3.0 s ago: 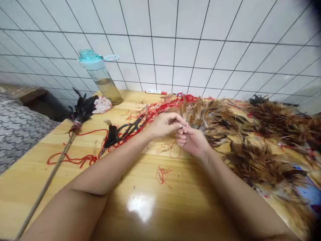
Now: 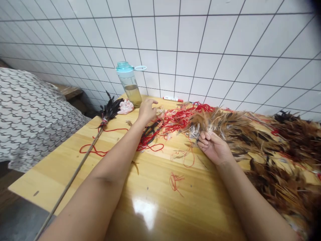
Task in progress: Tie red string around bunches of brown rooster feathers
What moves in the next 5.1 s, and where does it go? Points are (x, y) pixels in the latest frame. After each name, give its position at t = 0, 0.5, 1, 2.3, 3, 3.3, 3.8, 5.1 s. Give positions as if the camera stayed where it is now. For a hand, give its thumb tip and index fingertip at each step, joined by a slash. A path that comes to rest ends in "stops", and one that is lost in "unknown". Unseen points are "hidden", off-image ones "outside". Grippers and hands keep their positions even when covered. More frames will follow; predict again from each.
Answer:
bunch of brown rooster feathers: (202, 123) (203, 124) (198, 124) (199, 124) (197, 127) (197, 127) (212, 121) (205, 124)
left hand: (154, 108)/(158, 104) (206, 139)/(202, 139) (203, 136)/(197, 140) (202, 137)/(197, 139) (162, 111)/(160, 115) (160, 109)/(160, 112) (177, 113)/(175, 115) (164, 108)/(166, 104)
right hand: (207, 131)/(210, 138) (203, 135)/(203, 142) (197, 135)/(196, 143) (197, 138)/(197, 144) (197, 137)/(199, 143) (197, 137)/(198, 144) (206, 134)/(209, 141) (203, 134)/(204, 141)

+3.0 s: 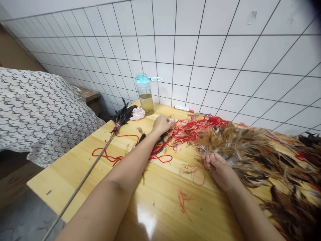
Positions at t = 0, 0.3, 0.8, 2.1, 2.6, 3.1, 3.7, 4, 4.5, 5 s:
bunch of brown rooster feathers: (209, 143) (210, 143) (228, 139) (218, 141) (219, 140) (223, 139) (221, 139) (218, 141) stops
left hand: (172, 121)/(169, 125) (171, 119)/(170, 122) (190, 128)/(187, 128) (175, 119)/(177, 115) (190, 135)/(191, 135) (190, 125)/(188, 127) (206, 142)/(204, 143) (207, 148)/(207, 150) (207, 147)/(206, 148) (208, 150)/(207, 152)
right hand: (209, 155)/(210, 160) (210, 154)/(210, 161) (221, 153)/(223, 160) (216, 152)/(217, 159) (217, 151)/(218, 159) (221, 151)/(220, 159) (218, 152)/(221, 162) (217, 151)/(216, 161) (216, 151)/(218, 159) (214, 151)/(214, 160)

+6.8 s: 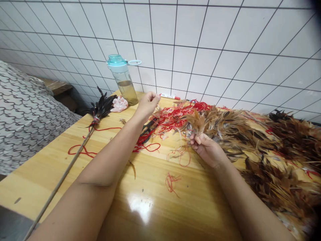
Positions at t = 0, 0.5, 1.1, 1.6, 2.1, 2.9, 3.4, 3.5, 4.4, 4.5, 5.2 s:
bunch of brown rooster feathers: (198, 124) (202, 122) (210, 118) (229, 137) (218, 143) (215, 145) (217, 146) (219, 144) (213, 146) (213, 146) (207, 138)
left hand: (160, 97)/(159, 101) (192, 133)/(194, 132) (179, 116)/(178, 120) (183, 130)/(185, 131) (194, 144)/(197, 143) (208, 159)/(203, 158) (211, 159)/(205, 157) (212, 154)/(211, 152) (214, 160)/(211, 161) (214, 162)/(209, 162) (212, 151)/(206, 154)
right hand: (197, 135)/(200, 142) (200, 136)/(203, 142) (207, 129)/(209, 137) (228, 149)/(227, 160) (217, 155)/(214, 165) (209, 155)/(206, 163) (205, 158)/(207, 166) (210, 155)/(210, 163) (207, 157)/(205, 165) stops

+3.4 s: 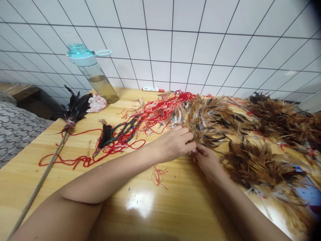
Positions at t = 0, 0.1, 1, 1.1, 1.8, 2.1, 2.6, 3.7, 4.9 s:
bunch of brown rooster feathers: (199, 133) (200, 131) (196, 134) (196, 134) (189, 127) (189, 127) (191, 128) (193, 133) (196, 131)
left hand: (193, 147)/(189, 146) (193, 142)/(193, 140) (197, 148)/(195, 149) (197, 149)/(194, 150) (193, 139)/(190, 143) (193, 138)/(189, 142) (195, 142)/(191, 145) (191, 145)/(190, 144) (195, 145)/(192, 146)

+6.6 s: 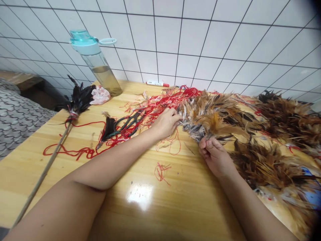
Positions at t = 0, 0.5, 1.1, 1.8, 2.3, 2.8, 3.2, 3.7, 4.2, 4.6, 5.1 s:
bunch of brown rooster feathers: (214, 127) (213, 126) (206, 131) (208, 130) (203, 134) (200, 133) (198, 131) (197, 132) (197, 133) (196, 134) (186, 88)
thin looped red string: (170, 145) (170, 145) (170, 145) (170, 145) (170, 145) (170, 145) (170, 145) (170, 145) (174, 148) (156, 138) (147, 138)
left hand: (178, 122)/(182, 120) (188, 128)/(189, 128) (198, 140)/(191, 141) (197, 136)/(197, 134) (201, 144)/(199, 145) (201, 145)/(198, 145) (198, 142)/(196, 144) (193, 137)/(197, 133) (170, 144)/(177, 146) (153, 129)/(153, 130) (135, 115)/(142, 113)
right hand: (207, 139)/(206, 148) (206, 137)/(204, 144) (198, 141)/(195, 147) (200, 140)/(200, 147) (197, 143)/(198, 151) (194, 146)/(192, 152) (195, 145)/(193, 151) unknown

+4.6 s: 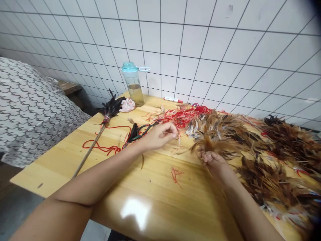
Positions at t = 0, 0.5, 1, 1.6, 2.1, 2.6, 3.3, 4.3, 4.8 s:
bunch of brown rooster feathers: (208, 145) (207, 111) (195, 113) (182, 120) (179, 121) (190, 115) (184, 116) (179, 125) (179, 124)
thin looped red string: (179, 144) (167, 143) (177, 145) (173, 144) (172, 145) (175, 144) (173, 141) stops
left hand: (176, 136)/(175, 138) (163, 125)/(167, 124) (173, 134)/(173, 134) (171, 131)/(171, 132) (172, 133)/(173, 133) (167, 126)/(168, 128) (173, 133)/(175, 136) (171, 134)/(171, 138) (170, 134)/(171, 137)
right hand: (207, 155)/(207, 162) (194, 127)/(200, 132) (189, 125)/(193, 128) (180, 130)/(185, 134) (178, 128)/(181, 135) (186, 126)/(190, 129) (179, 127)/(183, 132) (177, 132)/(180, 138) (177, 132)/(178, 137)

